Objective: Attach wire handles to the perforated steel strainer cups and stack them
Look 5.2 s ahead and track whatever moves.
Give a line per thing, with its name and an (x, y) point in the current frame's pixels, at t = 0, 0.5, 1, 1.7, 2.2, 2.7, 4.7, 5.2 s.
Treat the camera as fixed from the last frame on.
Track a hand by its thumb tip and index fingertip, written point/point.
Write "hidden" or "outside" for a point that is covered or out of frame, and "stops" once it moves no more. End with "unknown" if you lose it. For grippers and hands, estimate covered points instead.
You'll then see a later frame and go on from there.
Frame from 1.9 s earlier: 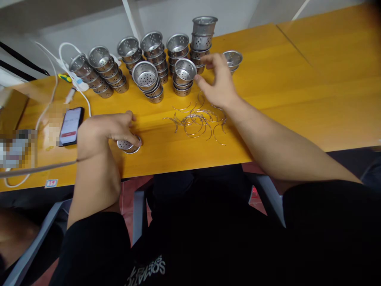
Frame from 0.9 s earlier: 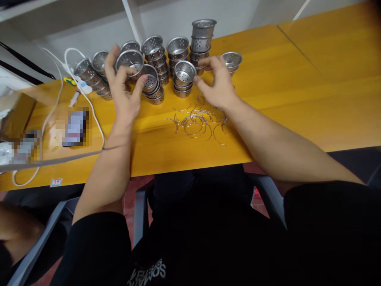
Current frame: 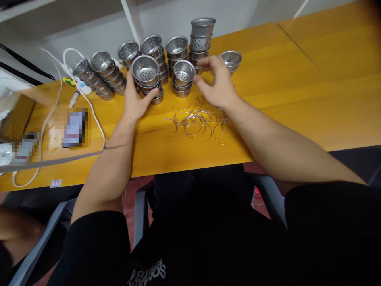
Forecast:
perforated steel strainer cup: (232, 60) (232, 60) (232, 60) (232, 60) (232, 60) (232, 60) (229, 61) (236, 28)
perforated steel strainer cup: (231, 71) (231, 71) (231, 71) (231, 71) (231, 71) (231, 71) (222, 71) (223, 44)
left hand: (167, 87)/(149, 88) (165, 81)/(148, 82) (165, 82)/(146, 93) (155, 85)/(142, 63) (155, 84)/(147, 78) (167, 96)/(160, 87) (148, 86)/(140, 77) (174, 105)/(169, 104)
right hand: (188, 80)/(193, 69) (188, 81)/(192, 70) (188, 80)/(192, 71) (187, 82)/(189, 72) (187, 81)/(188, 72) (186, 81)/(188, 71) (227, 74)/(225, 65) (227, 58)/(222, 55)

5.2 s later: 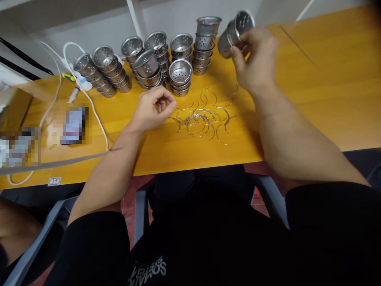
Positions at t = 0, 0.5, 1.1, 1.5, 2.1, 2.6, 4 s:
perforated steel strainer cup: (241, 27) (177, 94) (180, 88) (181, 88) (184, 86) (175, 100) (176, 96)
perforated steel strainer cup: (228, 43) (170, 104) (170, 103) (166, 107) (153, 115) (160, 111) (140, 120)
left hand: (177, 103)/(172, 102) (182, 119)/(176, 83) (183, 112)/(173, 80) (182, 121)/(174, 89) (160, 127)/(162, 107) (183, 119)/(175, 89) (187, 112)/(177, 80)
right hand: (231, 57)/(226, 54) (180, 114)/(182, 114) (182, 109)/(180, 106) (182, 104)/(183, 101) (183, 100)/(184, 97) (183, 114)/(183, 105) (190, 104)/(194, 101)

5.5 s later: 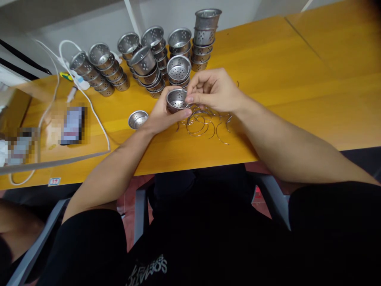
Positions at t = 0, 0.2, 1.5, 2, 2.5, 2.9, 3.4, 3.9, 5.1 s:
perforated steel strainer cup: (177, 101) (179, 101) (175, 91) (176, 92) (189, 54) (181, 63) (183, 71) (184, 77) (183, 80)
curved wire handle: (185, 99) (183, 99) (181, 90) (180, 91) (192, 53) (183, 62) (185, 71) (186, 77) (184, 80)
left hand: (186, 116)/(181, 90) (186, 118)/(182, 90) (182, 108)/(173, 81) (184, 108)/(177, 82) (180, 100)/(170, 79) (183, 104)/(170, 80) (183, 107)/(170, 77) (179, 104)/(169, 75) (184, 101)/(179, 77)
right hand: (182, 107)/(190, 96) (180, 104)/(190, 95) (180, 104)/(183, 96) (181, 112)/(177, 101) (185, 72)/(192, 67) (178, 82)/(183, 73) (178, 98)/(179, 48) (181, 105)/(177, 71) (180, 109)/(175, 73)

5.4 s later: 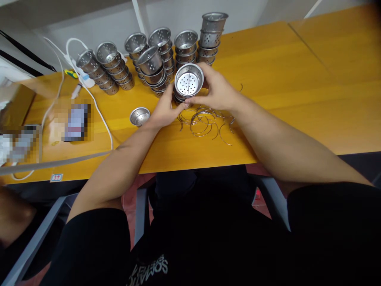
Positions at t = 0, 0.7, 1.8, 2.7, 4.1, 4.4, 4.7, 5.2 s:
perforated steel strainer cup: (189, 81) (190, 79) (187, 78) (186, 77) (184, 58) stops
perforated steel strainer cup: (140, 117) (140, 117) (140, 117) (140, 117) (147, 112) (176, 101) (181, 98) (181, 98)
left hand: (188, 105)/(183, 79) (188, 105)/(183, 79) (190, 102)/(183, 76) (188, 101)/(181, 75) (157, 126)/(147, 111) (186, 116)/(178, 91) (191, 112)/(182, 90) (189, 112)/(181, 91)
right hand: (184, 111)/(181, 73) (184, 107)/(184, 75) (181, 99)/(175, 67) (183, 99)/(180, 53) (199, 110)/(199, 105) (201, 113)/(198, 113) (197, 112)/(197, 113) (198, 110)/(199, 108)

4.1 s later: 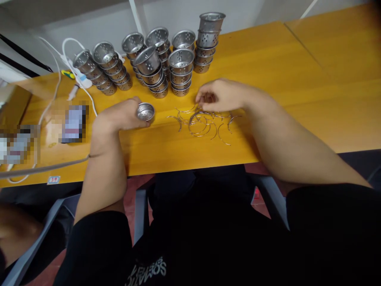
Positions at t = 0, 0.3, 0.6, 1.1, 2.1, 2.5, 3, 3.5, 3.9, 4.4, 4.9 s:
perforated steel strainer cup: (145, 113) (174, 102) (179, 98) (179, 99) (174, 97) (175, 93) (174, 95) (180, 96) (183, 98) (181, 98) (180, 97)
curved wire handle: hidden (193, 116) (192, 115) (194, 109) (194, 88) (193, 85) (192, 84) (187, 87) (186, 91) (185, 96) (182, 97)
left hand: (155, 126)/(145, 111) (184, 116)/(176, 91) (189, 112)/(180, 90) (187, 112)/(179, 92) (181, 117)/(176, 89) (181, 110)/(175, 81) (183, 114)/(176, 86) (189, 109)/(181, 85) (193, 117)/(183, 88) (188, 112)/(183, 89) (187, 111)/(182, 89)
right hand: (197, 111)/(197, 105) (199, 114)/(197, 113) (195, 113)/(195, 113) (196, 111)/(197, 109) (188, 93)/(197, 91) (185, 87)/(198, 86) (188, 82)/(201, 85) (179, 85)/(193, 88) (175, 88)/(187, 87) (182, 96)/(192, 93) (175, 103)/(188, 96)

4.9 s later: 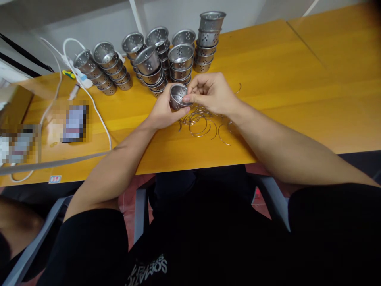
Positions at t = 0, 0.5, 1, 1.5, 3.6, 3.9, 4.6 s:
perforated steel strainer cup: (180, 97) (178, 93) (179, 92) (198, 29) (182, 46) stops
nested pair of steel strainer cups: (211, 29) (211, 29) (211, 29) hidden (214, 13) (203, 34) (173, 90)
curved wire handle: (182, 97) (180, 91) (182, 91) (200, 24) hidden hidden hidden
left hand: (188, 110)/(182, 88) (185, 108)/(179, 82) (190, 106)/(179, 75) (183, 109)/(183, 87) outside/(109, 234) (190, 127)/(186, 109) (180, 109)/(173, 75)
right hand: (175, 102)/(188, 96) (182, 103)/(183, 99) (183, 110)/(183, 100) (196, 53)/(196, 41) (221, 39)/(221, 17) unknown

